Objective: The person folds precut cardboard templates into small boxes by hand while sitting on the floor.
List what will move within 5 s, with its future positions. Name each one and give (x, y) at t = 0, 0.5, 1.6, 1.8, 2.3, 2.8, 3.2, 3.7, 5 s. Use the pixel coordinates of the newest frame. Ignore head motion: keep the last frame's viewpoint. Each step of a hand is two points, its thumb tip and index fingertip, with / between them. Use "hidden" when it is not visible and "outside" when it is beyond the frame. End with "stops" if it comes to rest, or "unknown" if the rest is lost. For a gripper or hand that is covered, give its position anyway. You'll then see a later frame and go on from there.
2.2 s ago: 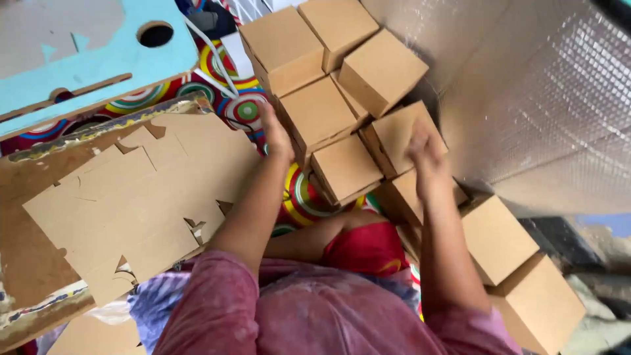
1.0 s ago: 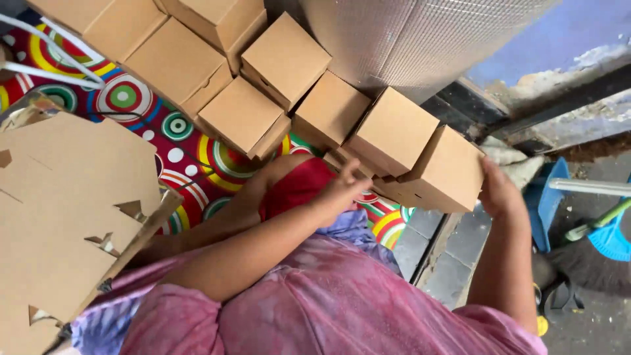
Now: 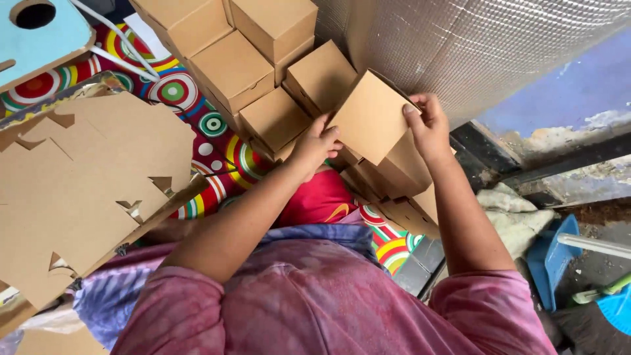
left hand: (340, 128)/(332, 114) (342, 125)/(332, 114) (261, 207)/(265, 199) (250, 212)/(252, 202) (202, 259)/(204, 251) (194, 265)/(197, 257) (192, 266)/(186, 253) (141, 224)/(120, 198) (138, 243)/(132, 223)
right hand: (407, 107)/(412, 99) (373, 130)/(373, 112) (500, 160)/(497, 149) (481, 149)/(492, 144) (288, 97)/(289, 89) (255, 127)/(259, 123) (231, 170)/(242, 159) (190, 148)/(194, 140) (171, 199)/(180, 192)

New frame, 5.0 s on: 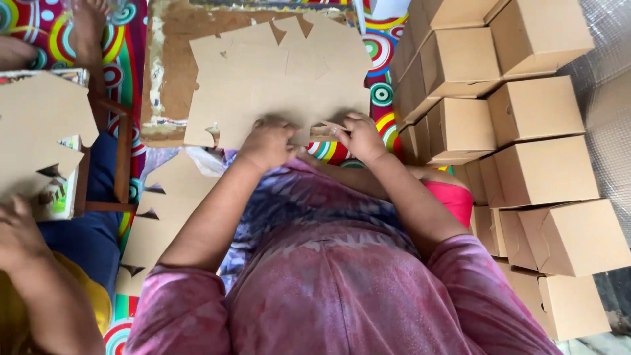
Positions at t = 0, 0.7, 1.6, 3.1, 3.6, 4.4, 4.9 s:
left hand: (298, 147)/(300, 130) (314, 109)/(313, 111) (281, 157)/(283, 123) (267, 162)/(263, 121) (263, 145)/(267, 139) (260, 123)/(232, 94) (251, 125)/(217, 94)
right hand: (334, 132)/(343, 131) (323, 131)/(325, 125) (324, 150)/(323, 128) (283, 140)/(283, 113) (288, 134)/(290, 128) (269, 155)/(263, 129) (264, 150)/(255, 136)

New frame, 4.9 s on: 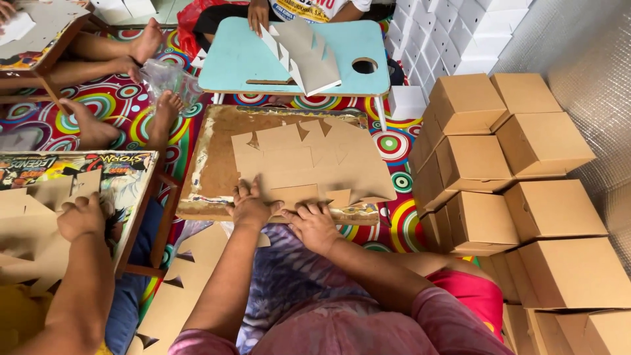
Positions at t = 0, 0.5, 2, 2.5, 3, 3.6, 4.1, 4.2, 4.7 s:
precut brown cardboard template: (311, 168) (309, 177) (318, 168) (318, 156) (318, 154) (329, 160) (328, 153) stops
bowl of red fruit: hidden hidden (198, 181) (182, 177) (189, 148) (195, 153) stops
left hand: (281, 204)/(256, 177) (173, 202)/(144, 202) (192, 205)/(186, 203) (48, 233)/(53, 231) (30, 231)/(35, 239) outside outside (141, 25)/(173, 38) (211, 187)/(209, 186)
right hand: (290, 226)/(284, 213) (293, 235)/(295, 222) (287, 227)/(291, 203) (293, 220)/(295, 192) (298, 223)/(297, 192) (299, 223)/(301, 194) (301, 216)/(302, 190) (302, 213)/(301, 192) (312, 222)/(303, 190)

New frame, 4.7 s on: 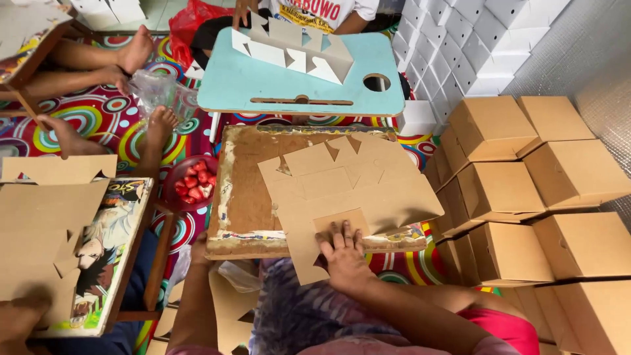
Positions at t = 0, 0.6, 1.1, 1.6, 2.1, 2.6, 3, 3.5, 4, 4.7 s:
precut brown cardboard template: (350, 194) (341, 199) (345, 192) (345, 194) (356, 200) (338, 211) (329, 206) (337, 227) (337, 238) (351, 219)
left hand: (210, 226)/(208, 226) (268, 276)/(258, 260) (292, 244)/(281, 248) (288, 241)/(267, 222) (329, 270)/(337, 256) (267, 250)/(265, 247) (340, 325)/(338, 306) (369, 295)/(369, 310) (342, 300)/(345, 307) (354, 284)/(350, 283)
right hand: (330, 274)/(318, 234) (311, 264)/(312, 239) (305, 258)/(310, 245) (301, 268)/(291, 254) (366, 271)/(365, 259) (424, 230)/(435, 226) (413, 239)/(420, 240) (381, 296)/(383, 298) (381, 299)/(380, 308) (382, 269)/(384, 261)

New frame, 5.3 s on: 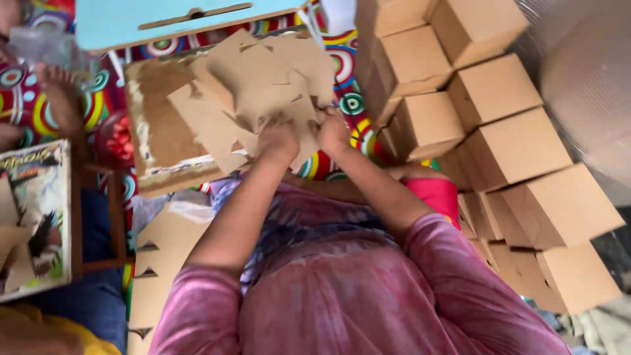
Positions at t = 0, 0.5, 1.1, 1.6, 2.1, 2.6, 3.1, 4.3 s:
precut brown cardboard template: (266, 94) (262, 87) (266, 80) (259, 91) (265, 88) (259, 95) (255, 104) (262, 84)
left hand: (292, 132)/(294, 124) (285, 140)/(289, 122) (296, 144)/(280, 129) (301, 144)/(280, 132) (302, 141)/(281, 130) (282, 173)/(274, 159) (269, 173)/(263, 170) (256, 160)/(255, 155)
right hand: (309, 122)/(314, 111) (290, 108)/(296, 97) (282, 125)/(282, 120) (294, 122)/(296, 123) (306, 141)/(307, 127) (290, 173)/(286, 167) (282, 169)/(287, 163) (270, 146)/(275, 142)

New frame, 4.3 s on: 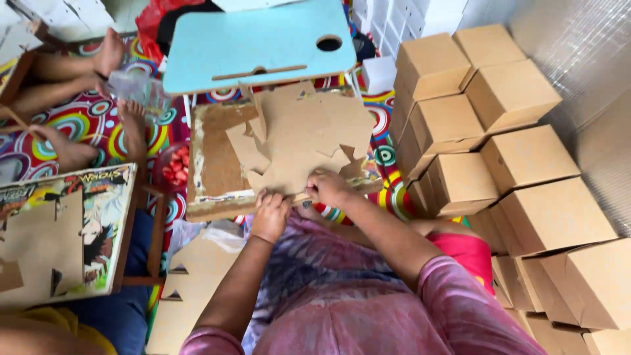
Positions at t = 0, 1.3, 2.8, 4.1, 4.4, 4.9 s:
precut brown cardboard template: (306, 136) (303, 161) (317, 189) (325, 173) (324, 175) (309, 176)
left hand: (292, 203)/(292, 198) (265, 217)/(258, 223) (309, 254)/(299, 255) (290, 214)/(302, 222) (286, 215)/(302, 222) (279, 205)/(290, 208)
right hand: (305, 191)/(311, 187) (327, 221)/(329, 217) (335, 190)/(335, 198) (312, 192)/(313, 204) (319, 189)/(314, 204) (362, 222)/(355, 207)

